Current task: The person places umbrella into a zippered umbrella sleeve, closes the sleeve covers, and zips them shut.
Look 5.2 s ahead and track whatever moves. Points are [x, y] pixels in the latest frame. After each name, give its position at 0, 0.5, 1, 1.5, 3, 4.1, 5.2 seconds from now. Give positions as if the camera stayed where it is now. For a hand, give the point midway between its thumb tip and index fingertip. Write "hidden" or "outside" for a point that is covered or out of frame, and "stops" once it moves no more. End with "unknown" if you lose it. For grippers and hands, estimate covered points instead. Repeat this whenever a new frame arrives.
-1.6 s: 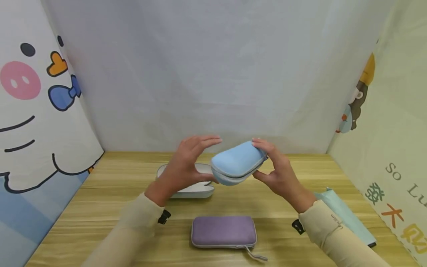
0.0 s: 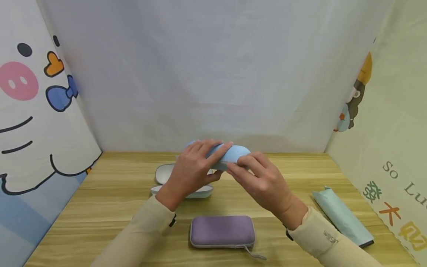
light blue zippered umbrella case: [218, 155] [212, 150] [211, 151] [222, 159] [231, 158] [226, 153] [225, 153]
left hand: [224, 156] [220, 150] [218, 153] [220, 162] [216, 161] stops
right hand: [226, 165] [230, 160] [242, 153] [241, 155] [243, 159] [220, 166] [242, 156]

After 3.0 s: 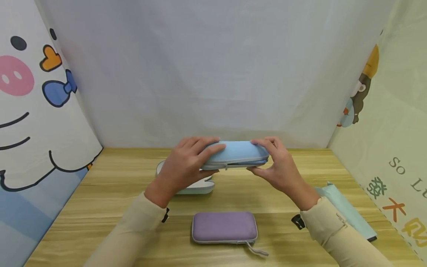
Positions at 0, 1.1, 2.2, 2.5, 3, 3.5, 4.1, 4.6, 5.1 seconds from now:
light blue zippered umbrella case: [233, 154] [228, 149] [227, 149] [229, 151] [228, 151] [225, 152] [219, 152] [219, 155] [218, 156]
left hand: [217, 158] [219, 154] [216, 155] [217, 156] [216, 156] [225, 153] [230, 152] [230, 156] [228, 152]
right hand: [246, 156] [222, 163] [245, 153] [252, 151] [253, 152] [245, 156] [250, 152] [249, 155] [235, 163]

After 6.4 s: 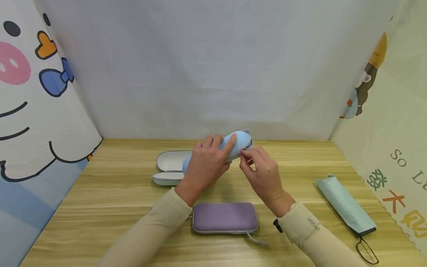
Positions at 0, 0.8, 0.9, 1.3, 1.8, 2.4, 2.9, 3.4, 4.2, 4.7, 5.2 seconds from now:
light blue zippered umbrella case: [218, 151] [218, 152] [218, 152] [217, 148] [222, 151] [226, 156] [224, 152] [232, 156] [256, 173] stops
left hand: [229, 149] [232, 145] [231, 145] [228, 146] [228, 154] [230, 163] [229, 155] [225, 153] [209, 155] [188, 155] unknown
right hand: [238, 154] [239, 152] [241, 151] [250, 145] [251, 148] [251, 153] [241, 154] [242, 158] [265, 169] [294, 171] unknown

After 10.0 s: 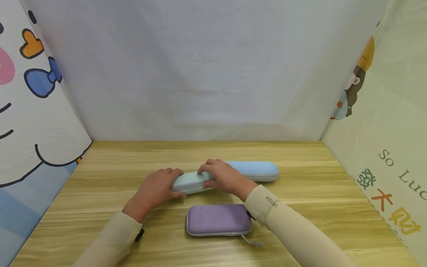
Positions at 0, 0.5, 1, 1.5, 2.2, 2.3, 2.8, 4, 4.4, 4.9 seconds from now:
mint green zippered umbrella case: [198, 182] [194, 181] [189, 165] [199, 160] [209, 154] [210, 154] [225, 159] [209, 151] [206, 150] [205, 144]
left hand: [183, 182] [187, 180] [183, 163] [196, 159] [207, 154] [208, 154] [211, 161] [219, 150] [217, 148] [215, 144]
right hand: [198, 178] [200, 174] [223, 148] [214, 168] [218, 152] [220, 152] [231, 155] [220, 160] [224, 154] [227, 153]

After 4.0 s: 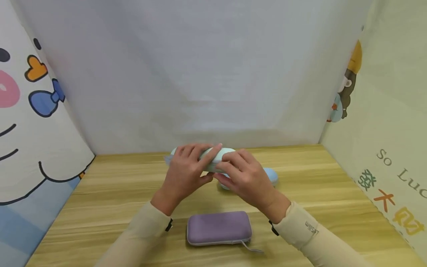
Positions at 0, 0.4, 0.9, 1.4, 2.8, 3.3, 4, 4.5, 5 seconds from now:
mint green zippered umbrella case: [205, 159] [202, 158] [201, 152] [199, 151] [216, 159] [221, 155] [221, 154] [218, 147] [212, 147]
left hand: [215, 158] [213, 155] [211, 151] [206, 152] [207, 160] [206, 157] [207, 157] [209, 151] [206, 151]
right hand: [215, 167] [218, 161] [222, 160] [229, 156] [222, 153] [229, 154] [226, 158] [211, 156] [209, 153]

